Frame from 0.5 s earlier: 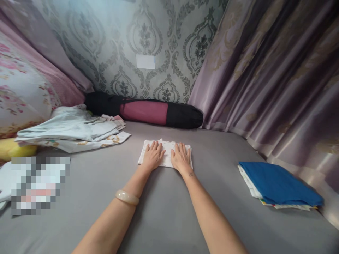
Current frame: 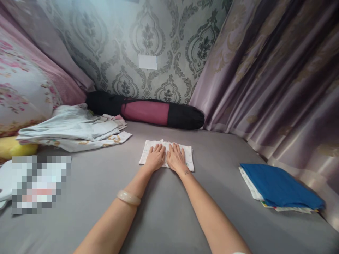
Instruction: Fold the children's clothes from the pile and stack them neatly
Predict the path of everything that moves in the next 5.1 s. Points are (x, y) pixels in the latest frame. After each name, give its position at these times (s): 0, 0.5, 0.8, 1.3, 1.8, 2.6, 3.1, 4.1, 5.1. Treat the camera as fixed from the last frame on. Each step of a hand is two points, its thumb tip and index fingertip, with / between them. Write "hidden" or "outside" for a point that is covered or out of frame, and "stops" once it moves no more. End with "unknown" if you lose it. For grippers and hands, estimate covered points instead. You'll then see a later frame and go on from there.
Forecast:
left hand: (165, 153)/(166, 148) (152, 144)/(156, 140) (142, 141)/(145, 139) (139, 141)/(141, 140) (137, 141)/(139, 139) (135, 141)/(137, 139) (138, 141)/(140, 139) (142, 142)/(143, 141) (142, 143)/(144, 141)
right hand: (168, 152)/(170, 145) (163, 150)/(165, 143) (158, 149)/(161, 143) (154, 149)/(158, 142) (149, 149)/(153, 142) (142, 149)/(145, 142) (150, 149)/(153, 142) (161, 151)/(164, 144) (171, 152)/(173, 145)

